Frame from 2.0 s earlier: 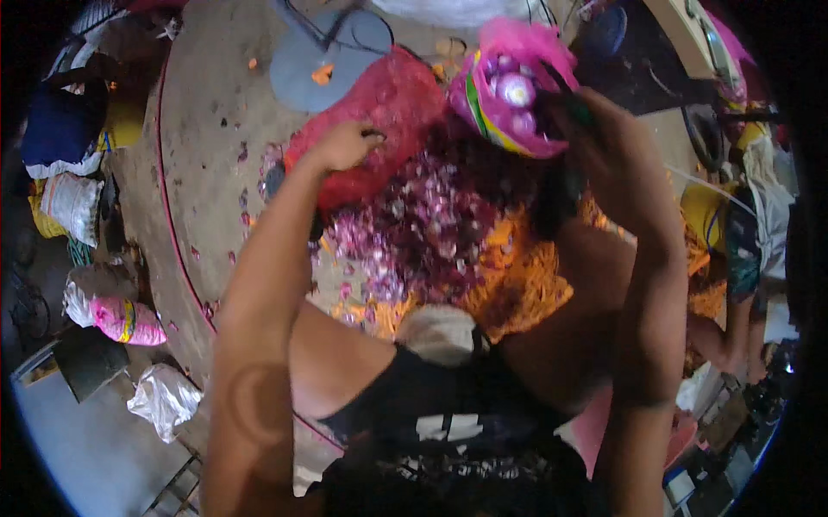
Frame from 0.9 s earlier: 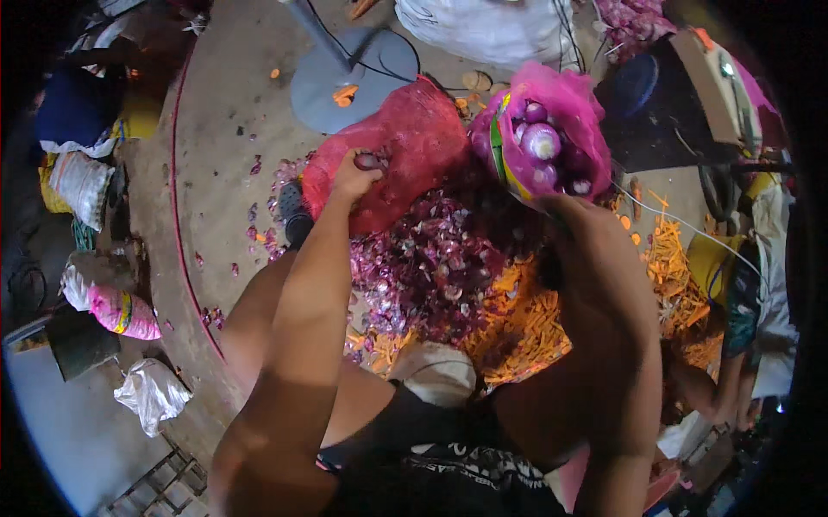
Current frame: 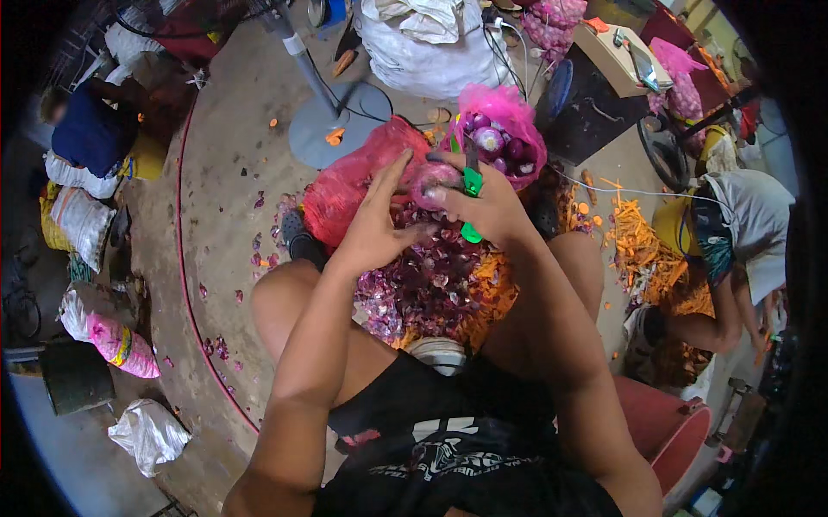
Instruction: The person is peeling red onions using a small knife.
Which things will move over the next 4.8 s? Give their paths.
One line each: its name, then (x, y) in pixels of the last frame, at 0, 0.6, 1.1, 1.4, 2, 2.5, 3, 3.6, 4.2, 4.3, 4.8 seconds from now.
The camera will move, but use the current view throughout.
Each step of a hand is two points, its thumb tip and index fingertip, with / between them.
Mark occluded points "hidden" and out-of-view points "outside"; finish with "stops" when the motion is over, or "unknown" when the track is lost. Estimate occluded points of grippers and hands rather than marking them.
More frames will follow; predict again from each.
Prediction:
small green-handled knife: (472, 181) (449, 187) (442, 198) (453, 197) (453, 195) (438, 199) (445, 195) (453, 190) (469, 169) (459, 176) (438, 194)
large red onion: (436, 185) (411, 198) (410, 201) (406, 208) (407, 185) (398, 189) (397, 191) (411, 209) (409, 195) (404, 186) (402, 184)
left hand: (427, 225)/(412, 160) (425, 214)/(403, 178) (391, 172)/(395, 188) (398, 179)/(402, 193) (410, 208)/(404, 166) (401, 213)/(400, 166) (401, 215)/(386, 161) (421, 240)/(412, 178) (411, 215)/(398, 158) (407, 203)/(393, 158) (414, 206)/(388, 162)
right hand: (434, 196)/(434, 165) (438, 190)/(455, 192) (407, 229)/(425, 184) (416, 238)/(417, 191) (434, 215)/(440, 172) (437, 208)/(418, 178) (448, 183)/(432, 164) (426, 193)/(430, 188) (447, 174)/(457, 177) (441, 178)/(449, 171) (428, 204)/(425, 168)

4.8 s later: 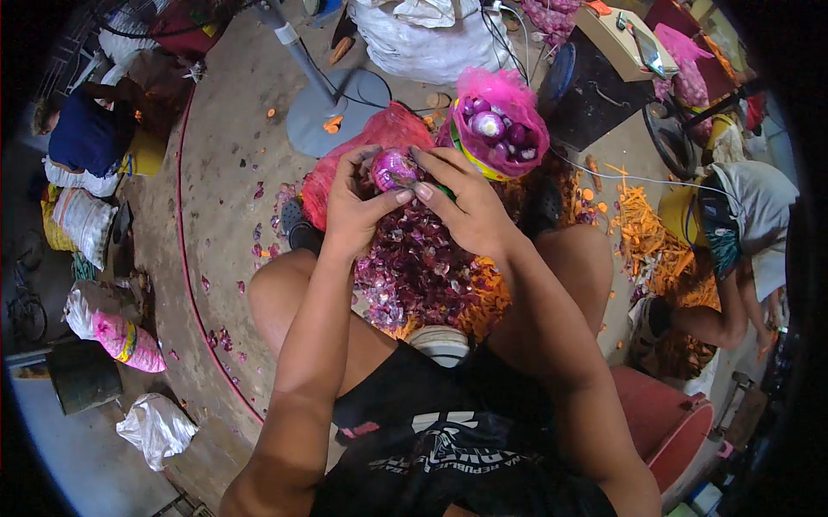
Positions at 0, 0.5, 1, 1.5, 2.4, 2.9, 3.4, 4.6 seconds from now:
small green-handled knife: (432, 182) (443, 193) (445, 188) (434, 200) (456, 203) (455, 186) (434, 201) (441, 197)
large red onion: (395, 172) (397, 182) (402, 183) (391, 203) (412, 236) (400, 206) (400, 196) (390, 184)
left hand: (408, 195)/(381, 150) (393, 195)/(389, 157) (373, 163)/(400, 152) (368, 164)/(395, 176) (403, 231)/(425, 199) (405, 228)/(404, 181) (403, 213)/(395, 170) (403, 208)/(394, 161)
right hand: (421, 193)/(418, 155) (426, 196)/(419, 169) (428, 193)/(420, 161) (423, 207)/(406, 185) (447, 177)/(430, 181) (459, 189)/(455, 189) (431, 209)/(422, 176) (438, 204)/(430, 171)

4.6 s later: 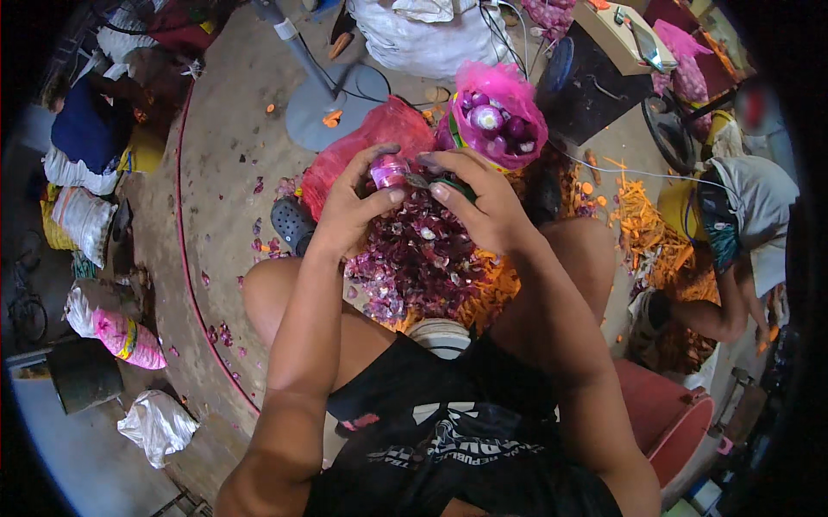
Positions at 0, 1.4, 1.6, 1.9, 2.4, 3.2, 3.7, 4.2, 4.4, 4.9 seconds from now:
small green-handled knife: (440, 185) (426, 170) (423, 159) (432, 165) (432, 191) (439, 148) (417, 160) (439, 156) (426, 177) (432, 150)
large red onion: (389, 173) (400, 182) (403, 186) (399, 183) (393, 185) (397, 196) (390, 168) (383, 165) (387, 167) (399, 179)
left hand: (402, 196)/(393, 150) (410, 210)/(398, 159) (408, 218)/(396, 158) (403, 213)/(391, 157) (408, 210)/(392, 155) (402, 224)/(390, 160) (396, 189)/(379, 148) (390, 190)/(376, 138) (394, 187)/(375, 138) (400, 205)/(390, 148)
right hand: (438, 191)/(429, 159) (436, 175)/(423, 159) (436, 166)/(424, 154) (438, 174)/(430, 149) (430, 199)/(416, 170) (448, 159)/(437, 143) (429, 176)/(417, 150) (439, 169)/(433, 143) (434, 181)/(428, 146) (441, 160)/(427, 143)

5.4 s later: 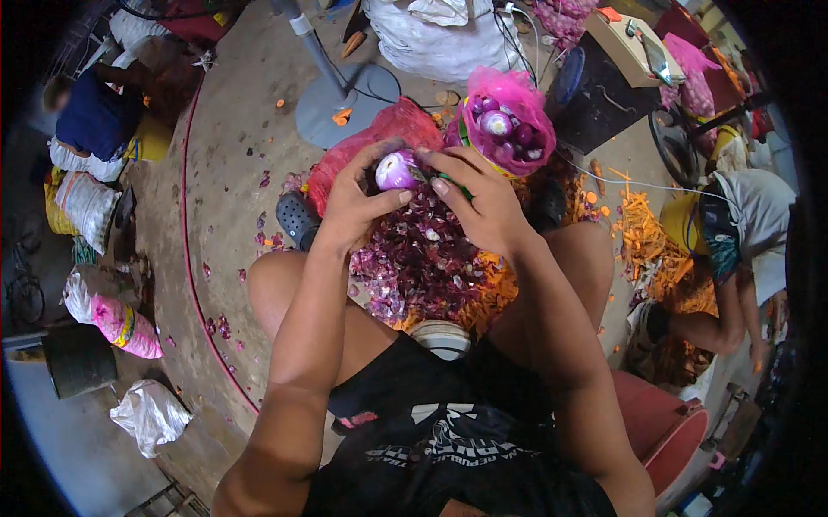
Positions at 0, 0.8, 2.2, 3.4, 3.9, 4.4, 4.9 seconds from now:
small green-handled knife: (441, 180) (431, 177) (451, 146) (442, 177) (442, 189) (437, 187) (427, 177)
left hand: (409, 194)/(397, 142) (414, 194)/(396, 148) (394, 194)/(390, 140) (399, 182)/(386, 140) (395, 172)/(383, 138) (382, 159)/(380, 145) (382, 164)/(404, 156)
right hand: (439, 184)/(428, 153) (438, 185)/(424, 160) (455, 163)/(450, 142) (442, 181)/(441, 147) (439, 194)/(434, 154) (435, 193)/(427, 158) (439, 183)/(422, 158)

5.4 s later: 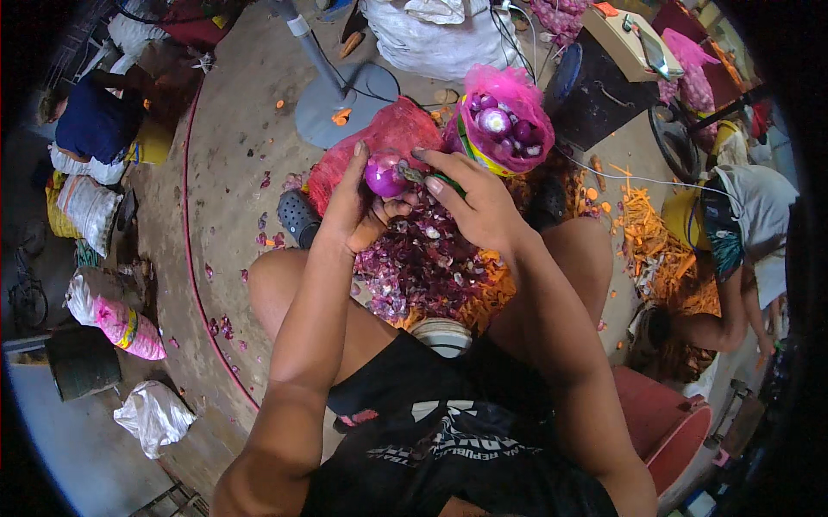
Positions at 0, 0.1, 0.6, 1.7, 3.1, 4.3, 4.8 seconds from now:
small green-handled knife: (433, 180) (433, 180) (435, 179) (428, 160) (423, 168) (542, 125) (591, 103)
large red onion: (386, 176) (385, 176) (392, 180) (402, 174) (389, 173) (387, 176) (496, 94)
left hand: (354, 144)/(400, 160) (355, 145)/(401, 162) (363, 148)/(401, 167) (405, 199)/(399, 147) (385, 183)/(394, 145) (399, 178)/(396, 156) (504, 110)/(501, 89)
right hand: (434, 184)/(422, 155) (433, 185)/(422, 155) (433, 185)/(417, 155) (437, 169)/(426, 147) (438, 178)/(418, 154) (519, 130)/(530, 128) (576, 98)/(582, 106)

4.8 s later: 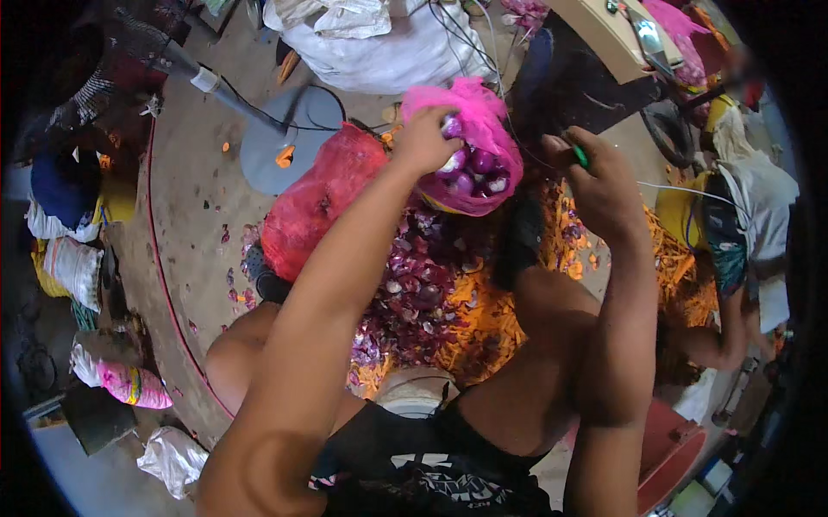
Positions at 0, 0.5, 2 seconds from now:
small green-handled knife: (577, 153) (579, 151) (357, 314)
left hand: (463, 148)/(457, 117) (352, 173)/(347, 166) (280, 290)/(302, 262)
right hand: (554, 151)/(563, 154) (555, 154)/(559, 150) (314, 329)/(336, 292)

